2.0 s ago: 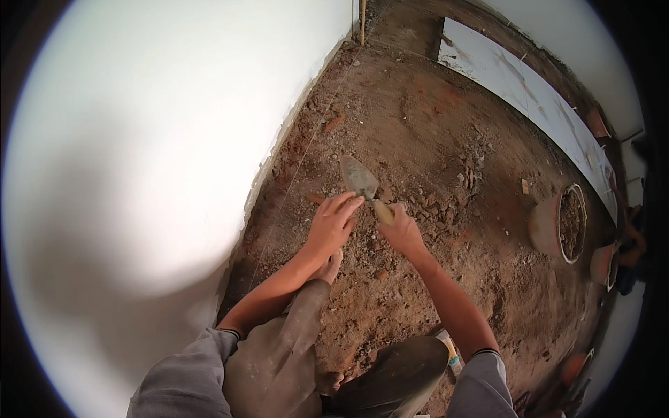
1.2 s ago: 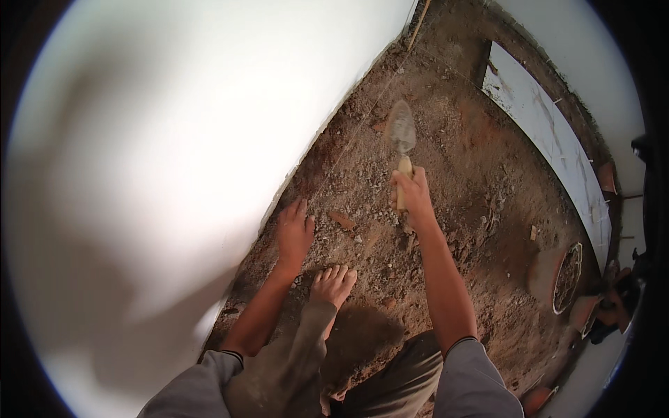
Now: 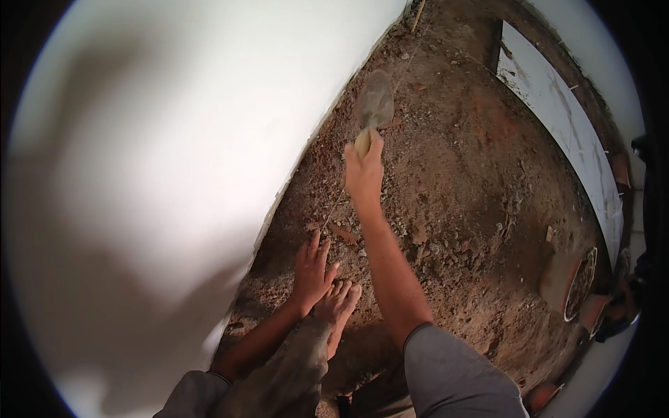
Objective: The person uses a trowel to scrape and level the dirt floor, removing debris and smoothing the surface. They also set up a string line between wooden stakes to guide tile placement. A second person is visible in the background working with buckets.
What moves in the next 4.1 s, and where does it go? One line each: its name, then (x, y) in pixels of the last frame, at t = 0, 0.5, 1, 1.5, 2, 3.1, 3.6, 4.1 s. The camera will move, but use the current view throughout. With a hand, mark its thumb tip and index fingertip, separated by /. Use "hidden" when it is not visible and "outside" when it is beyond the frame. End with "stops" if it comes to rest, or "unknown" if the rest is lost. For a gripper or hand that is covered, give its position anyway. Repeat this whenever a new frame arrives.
steel trowel with wooden handle: (371, 113) (358, 125) (381, 70) (319, 196) (317, 188) (311, 243) (305, 262) (318, 281)
left hand: (335, 266)/(328, 242) (336, 273)/(330, 245) (334, 283)/(330, 250) (328, 274)/(320, 250) (318, 270)/(316, 256) (288, 254)/(290, 247) (286, 251)/(287, 244) (294, 257)/(289, 248)
right hand: (349, 149)/(370, 133) (348, 144)/(364, 127) (359, 90)/(378, 81) (305, 226)/(323, 201) (299, 218)/(316, 195) (311, 270)/(314, 244) (317, 292)/(316, 266) (329, 303)/(325, 275)

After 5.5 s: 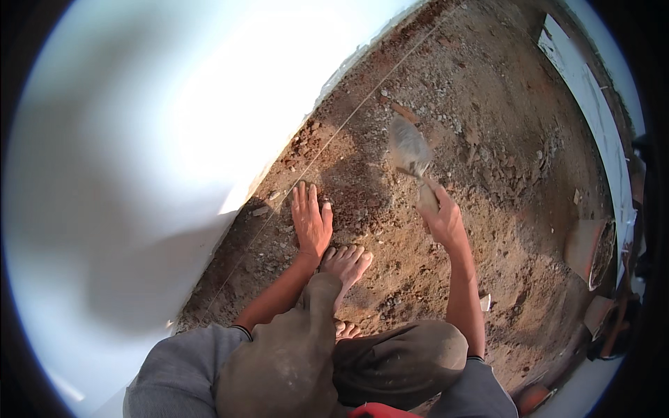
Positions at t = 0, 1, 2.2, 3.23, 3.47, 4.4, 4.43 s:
steel trowel with wooden handle: (415, 162) (438, 204) (512, 161) (494, 155) (490, 153) (501, 299) (499, 305)
left hand: (328, 202)/(318, 182) (348, 192)/(342, 178) (344, 190)/(337, 180) (572, 339)/(571, 324) (530, 412)/(526, 399) (592, 335)/(587, 315) (601, 324)/(595, 303)
right hand: (415, 203)/(417, 181) (446, 221)/(450, 223) (507, 169)/(510, 176) (467, 242)/(469, 247) (488, 168)/(490, 171) (487, 310)/(484, 312) (486, 315)/(482, 319)

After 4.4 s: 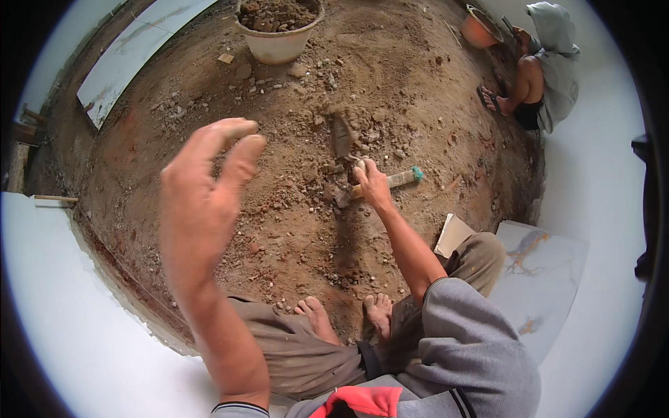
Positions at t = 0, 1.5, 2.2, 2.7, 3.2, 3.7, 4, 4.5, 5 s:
steel trowel with wooden handle: (345, 148) (351, 122) (345, 89) (359, 139) (327, 162) (355, 133) (344, 126) (338, 155) (349, 172)
left hand: (264, 139)/(254, 136) (77, 140)/(101, 130) (264, 85)/(256, 97) (304, 85)/(291, 97) (314, 85)/(303, 94) (290, 109)/(283, 114) (288, 95)/(277, 106) (293, 99)/(280, 109) (268, 105)/(262, 113)
right hand: (355, 168)/(363, 164) (353, 136)/(358, 141) (354, 110)/(358, 106) (372, 150)/(373, 144) (353, 170)/(352, 164) (361, 153)/(365, 147) (361, 144)/(363, 138) (353, 162)/(353, 157) (362, 182)/(362, 175)

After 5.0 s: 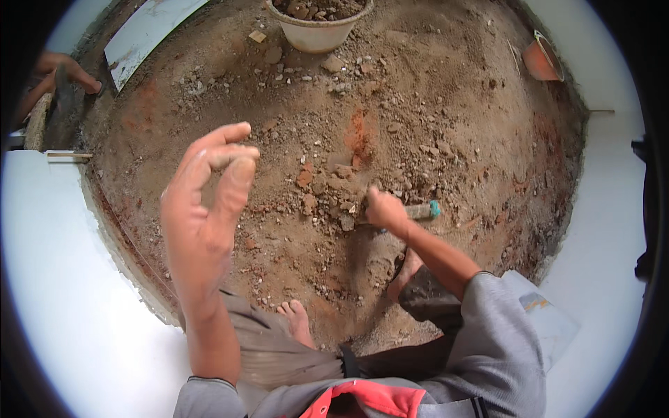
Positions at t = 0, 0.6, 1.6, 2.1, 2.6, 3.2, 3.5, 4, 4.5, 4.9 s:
steel trowel with wooden handle: (366, 185) (358, 201) (365, 196) (340, 169) (339, 187) (404, 151) (435, 164) (364, 183) (364, 207) (262, 214)
left hand: (248, 158)/(249, 154) (243, 141)/(246, 140) (249, 116)/(259, 116) (223, 128)/(238, 126) (218, 121)/(238, 118) (275, 121)/(290, 130) (344, 108)/(334, 90) (360, 94)/(354, 80) (337, 70)/(350, 81) (203, 73)/(224, 103)
right hand: (376, 199)/(378, 191) (375, 214)/(376, 208) (376, 213)/(381, 205) (356, 183)/(359, 181) (359, 197)/(360, 193) (426, 170)/(428, 164) (407, 172)/(416, 174) (335, 234)/(359, 215) (346, 232)/(352, 232) (274, 233)/(280, 222)

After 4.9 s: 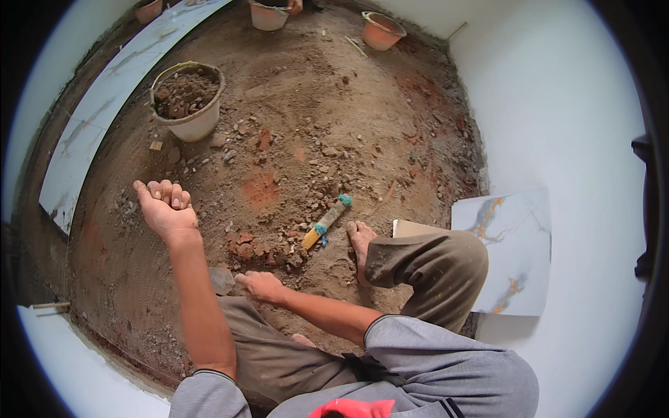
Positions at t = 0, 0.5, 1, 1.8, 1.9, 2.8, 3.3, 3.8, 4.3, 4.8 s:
steel trowel with wooden handle: (226, 280) (268, 205) (262, 196) (225, 193) (193, 233) (216, 205) (259, 172) (301, 142) (269, 122) (221, 240)
left hand: (138, 182)/(159, 195) (111, 205)/(131, 205) (181, 148)/(208, 146) (193, 170)/(224, 173) (190, 175)/(221, 170) (356, 222)/(337, 223) (240, 185)/(231, 175) (205, 169)/(215, 183) (235, 239)/(233, 234) (182, 289)/(178, 278)
right hand: (243, 290)/(244, 280) (275, 221)/(282, 219) (295, 221)/(294, 206) (240, 211)/(243, 204) (205, 238)/(203, 226) (240, 195)/(242, 184) (276, 232)/(275, 224) (322, 162)/(322, 157) (294, 136)/(290, 131) (244, 213)/(231, 206)

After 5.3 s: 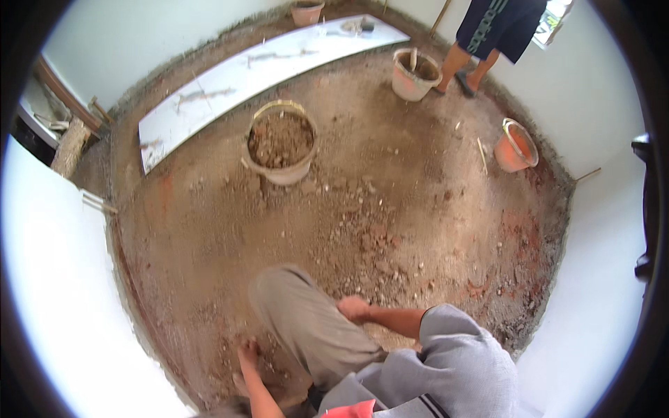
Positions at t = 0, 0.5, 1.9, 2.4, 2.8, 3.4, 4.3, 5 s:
steel trowel with wooden handle: (304, 245) (362, 211) (352, 214) (335, 207) (332, 201) (332, 201) (327, 204) (293, 182)
white rubble-filled bucket with yellow handle: (281, 142) (281, 142) (281, 142) (281, 142) (282, 144) (216, 201) (203, 288) (203, 288)
left hand: (253, 338)/(253, 337) (157, 359)/(164, 356) outside (194, 309)/(176, 297) (244, 145)/(237, 157) (170, 210)/(176, 205) (234, 319)/(245, 317) (240, 225)/(241, 228)
right hand: (334, 317)/(332, 308) (377, 219)/(386, 218) (371, 223)/(372, 214) (336, 205)/(349, 199) (316, 127)/(324, 128) (248, 191)/(257, 189) (324, 232)/(330, 210) (302, 193)/(306, 188)

